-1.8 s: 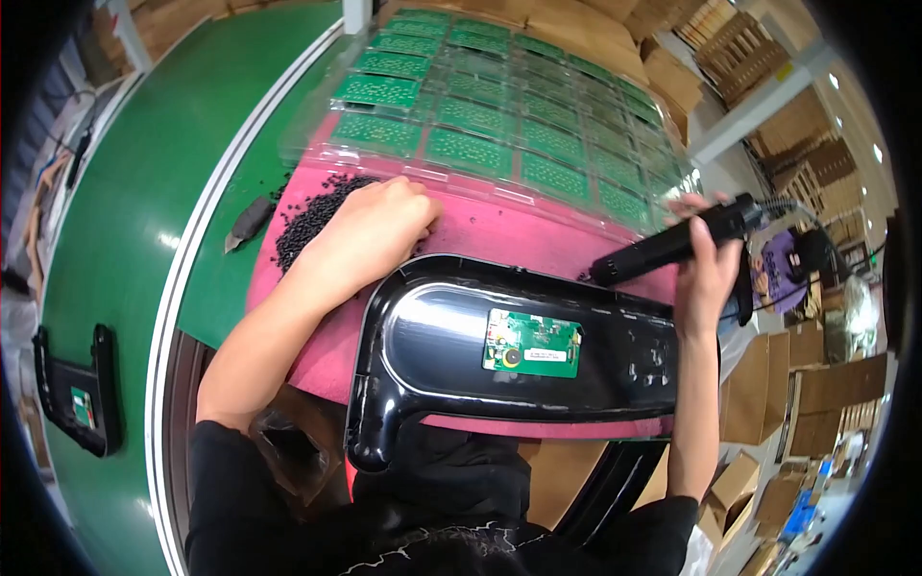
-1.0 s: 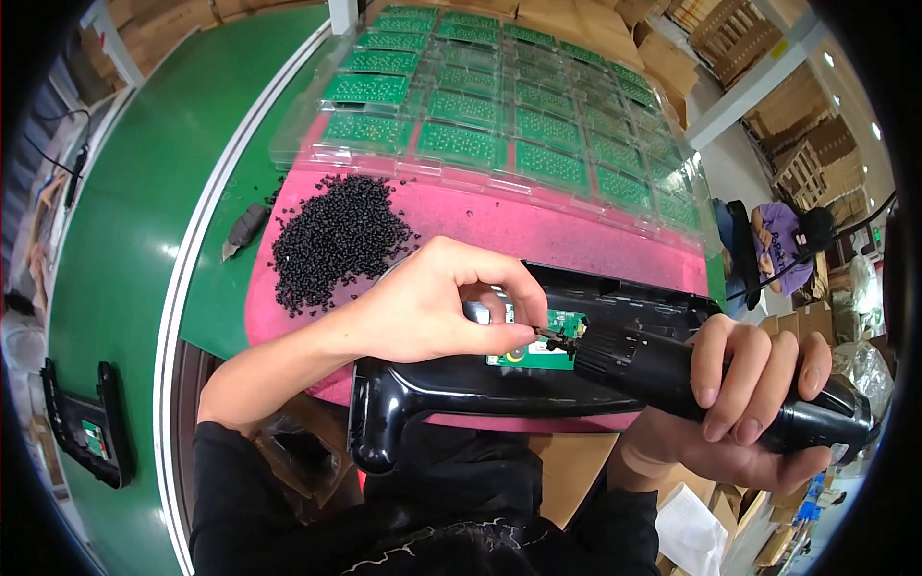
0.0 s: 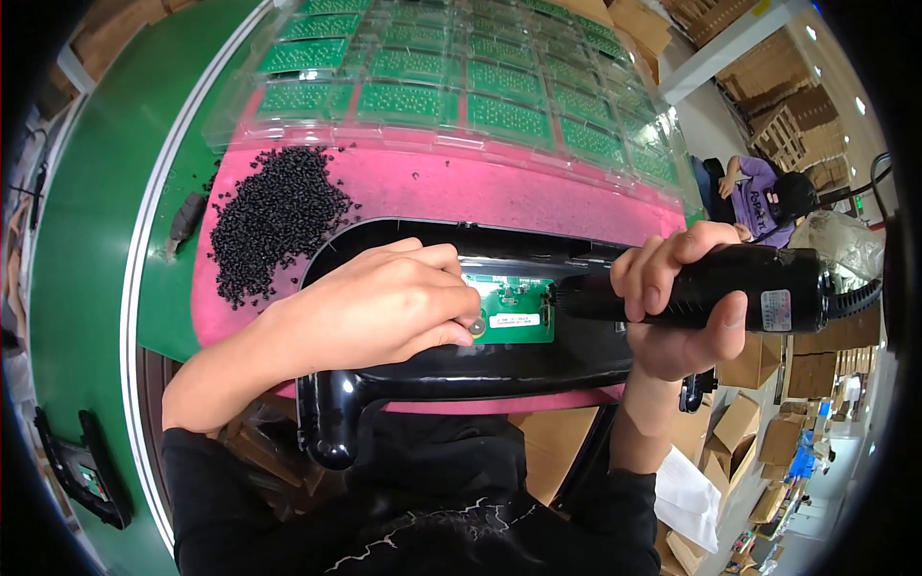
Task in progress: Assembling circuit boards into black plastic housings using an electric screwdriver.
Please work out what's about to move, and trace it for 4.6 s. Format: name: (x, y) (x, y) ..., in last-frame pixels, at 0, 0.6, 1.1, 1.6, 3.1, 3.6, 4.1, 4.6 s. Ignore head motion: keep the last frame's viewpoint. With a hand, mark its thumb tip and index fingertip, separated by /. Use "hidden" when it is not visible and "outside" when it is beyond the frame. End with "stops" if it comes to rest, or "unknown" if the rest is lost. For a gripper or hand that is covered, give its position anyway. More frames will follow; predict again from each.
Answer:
black electric screwdriver: (706, 288) (696, 263) (677, 355) (668, 360) (670, 339) (665, 354) (638, 352) (634, 339)
left hand: (465, 348)/(463, 319) (456, 337)/(459, 313) (478, 347)/(470, 320) (473, 363)/(493, 340) (471, 314)/(462, 288) (471, 319)/(465, 295) (460, 299)/(464, 277) (463, 295)/(436, 281)
right hand: (757, 305)/(689, 236) (717, 269)/(648, 213) (811, 437)/(774, 328) (813, 436)/(776, 335) (820, 450)/(768, 307) (765, 494)/(718, 316) (643, 474)/(579, 315) (612, 465)/(547, 296)

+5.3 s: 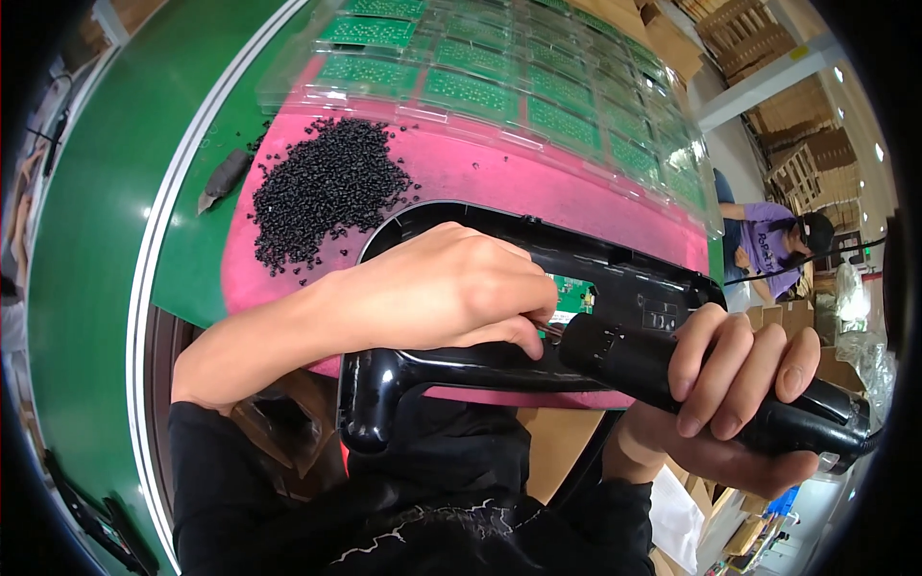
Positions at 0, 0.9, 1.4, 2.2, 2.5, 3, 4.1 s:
black electric screwdriver: (709, 383) (726, 337) (725, 325) (686, 238) stops
black plastic housing with circuit board: (530, 314) (530, 314) (533, 312) (610, 325) (235, 242) hidden (56, 307)
black plastic housing: hidden hidden hidden (601, 449) (601, 449) (588, 434) (741, 442)
left hand: (531, 349)/(525, 312) (506, 211)/(489, 200) (477, 238)/(485, 209) (368, 261)/(398, 227) (77, 222)/(75, 211) (47, 227)/(39, 223) (452, 135)/(480, 104)
right hand: (805, 487)/(793, 372) (777, 363)/(726, 300) (780, 341)/(717, 274) (695, 437)/(706, 439) (535, 443)/(536, 444) (552, 441)/(535, 439) (716, 459)/(721, 462)

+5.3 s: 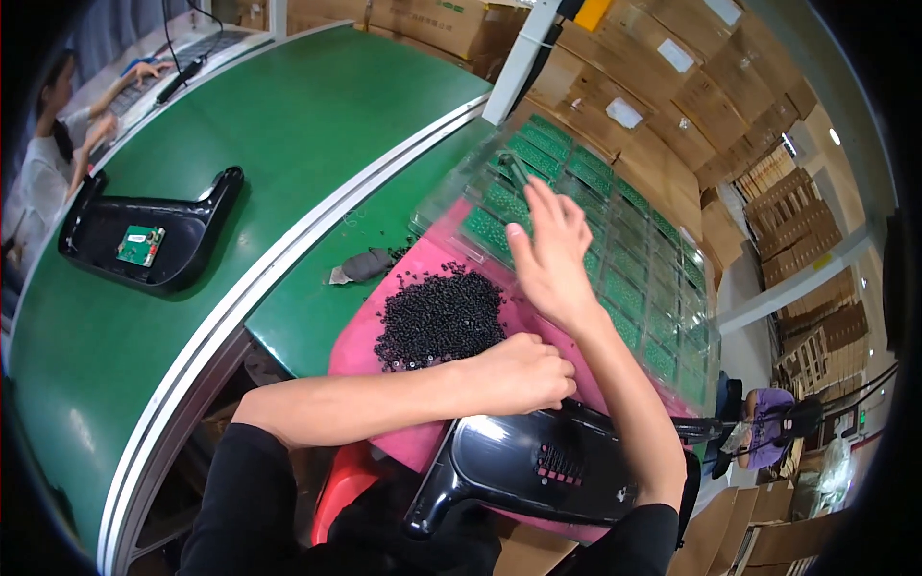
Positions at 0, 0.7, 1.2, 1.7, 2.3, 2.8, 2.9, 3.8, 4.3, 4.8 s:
black electric screwdriver: (689, 429) (689, 429) (689, 429) (689, 429) (689, 429) (689, 429) (689, 429) (689, 429) (688, 411) (707, 432)
green circuit board: (514, 173) (576, 467) (547, 498) (548, 459) (544, 458) (546, 457) (547, 459) (565, 456) (556, 457) (556, 457)
left hand: (560, 405)/(551, 391) (541, 483)/(588, 468) (515, 492)/(563, 458) (511, 467)/(552, 425) (507, 467)/(546, 421) (509, 466)/(545, 421) (508, 468)/(542, 423) (543, 452)/(561, 414) (500, 341)/(505, 334) (543, 353)/(544, 345)
right hand: (520, 234)/(536, 193) (612, 490)/(671, 444) (601, 503)/(596, 493) (576, 496)/(601, 452) (573, 492)/(596, 448) (574, 491)/(597, 447) (574, 491)/(597, 447) (631, 481)/(664, 427) (732, 404)/(746, 390) (766, 450)/(752, 397)

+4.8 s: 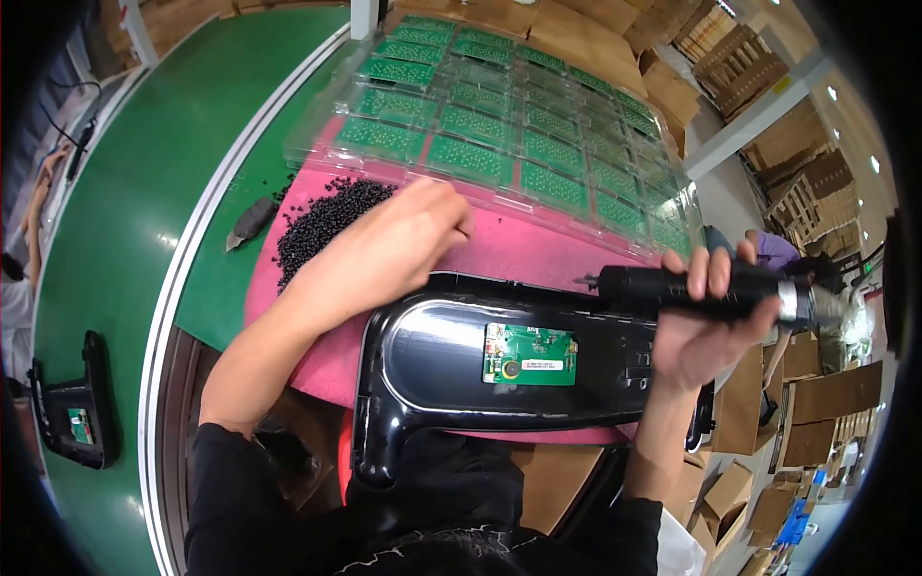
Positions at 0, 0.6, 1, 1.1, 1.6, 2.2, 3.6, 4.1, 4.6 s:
black electric screwdriver: (699, 291) (672, 401) (679, 394) (684, 375) (674, 351) (651, 357) (592, 363) (596, 344) (620, 407)
left hand: (457, 240)/(455, 230) (500, 354)/(508, 336) (501, 361)/(494, 336) (501, 361)/(488, 337) (490, 389)/(490, 363) (475, 379)/(482, 354) (486, 312)/(473, 306) (480, 328)/(485, 312) (485, 360)/(490, 344)
right hand: (782, 307)/(745, 237) (762, 486)/(739, 387) (744, 453)/(714, 361) (736, 409)/(698, 333) (711, 360)/(671, 312) (683, 373)/(648, 314) (652, 384)/(605, 313) (622, 359)/(580, 300) (724, 477)/(686, 388)

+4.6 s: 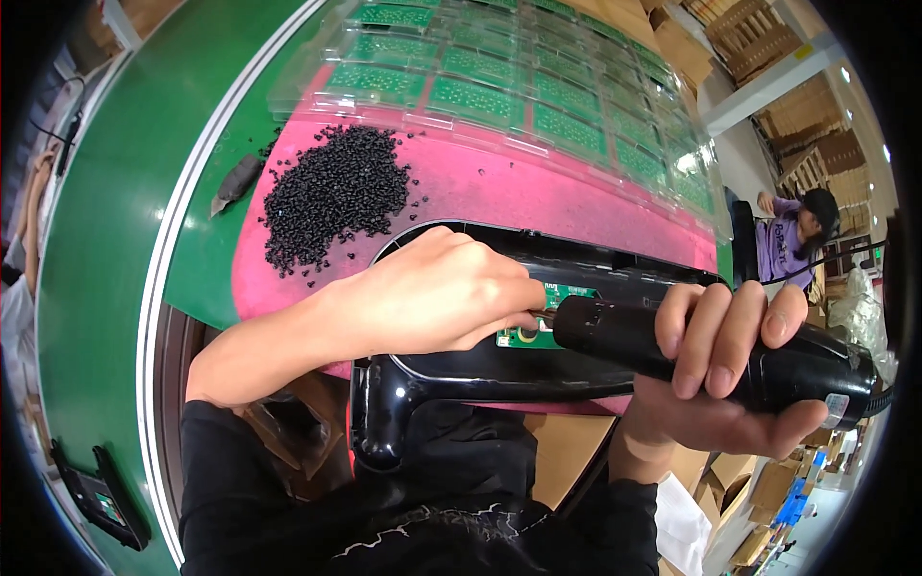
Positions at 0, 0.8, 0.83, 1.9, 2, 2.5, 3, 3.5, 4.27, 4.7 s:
black electric screwdriver: (709, 354) (711, 346) (704, 345) (718, 364) (716, 367) (745, 347) (741, 321) (706, 241) (687, 223) (687, 223)
black plastic housing: (540, 324) (540, 324) (540, 324) (540, 324) (540, 324) (540, 324) (551, 322) (544, 351) (235, 318) hidden
green circuit board: (545, 317) (545, 317) (545, 317) (545, 317) (545, 317) (545, 317) (545, 317) (543, 348) hidden hidden
left hand: (511, 323)/(516, 303) (516, 316)/(519, 298) (521, 312)/(521, 293) (533, 329)/(559, 302) (534, 332)/(561, 305) (500, 230)/(525, 209) (485, 237)/(504, 216) (481, 281)/(472, 263) (134, 218)/(144, 204) (176, 93)/(186, 97)
right hand: (824, 432)/(776, 324) (798, 424)/(722, 302) (794, 412)/(711, 298) (814, 470)/(780, 349) (814, 477)/(787, 356) (802, 374)/(745, 301) (792, 342)/(720, 287) (769, 270)/(753, 251) (564, 459)/(571, 464) (572, 465)/(592, 478)

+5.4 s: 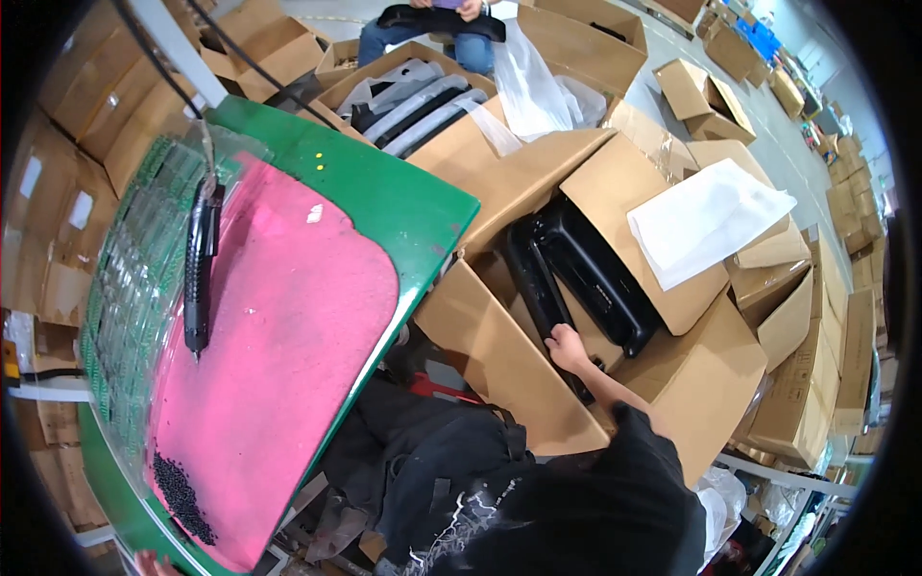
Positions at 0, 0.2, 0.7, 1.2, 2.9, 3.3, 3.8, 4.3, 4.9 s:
black plastic housing: (545, 302) (573, 304) (330, 424) (225, 461) (234, 433) stops
green circuit board: (107, 402) (107, 402) (107, 402) (107, 402) (234, 519) (234, 490) (230, 440) stops
left hand: (151, 560)/(155, 552) (295, 542)/(300, 532) (371, 506)/(309, 441) (202, 489)/(199, 492) (252, 523)/(267, 508) (255, 514)/(218, 462) (247, 485)/(207, 445) stops
right hand: (549, 340)/(553, 336) (597, 319)/(594, 320) (486, 484)/(411, 374) (307, 457)/(279, 449) (264, 478)/(229, 463) (266, 430)/(259, 429) (274, 421)/(226, 385) (277, 413)/(230, 382) (280, 410)/(231, 381)

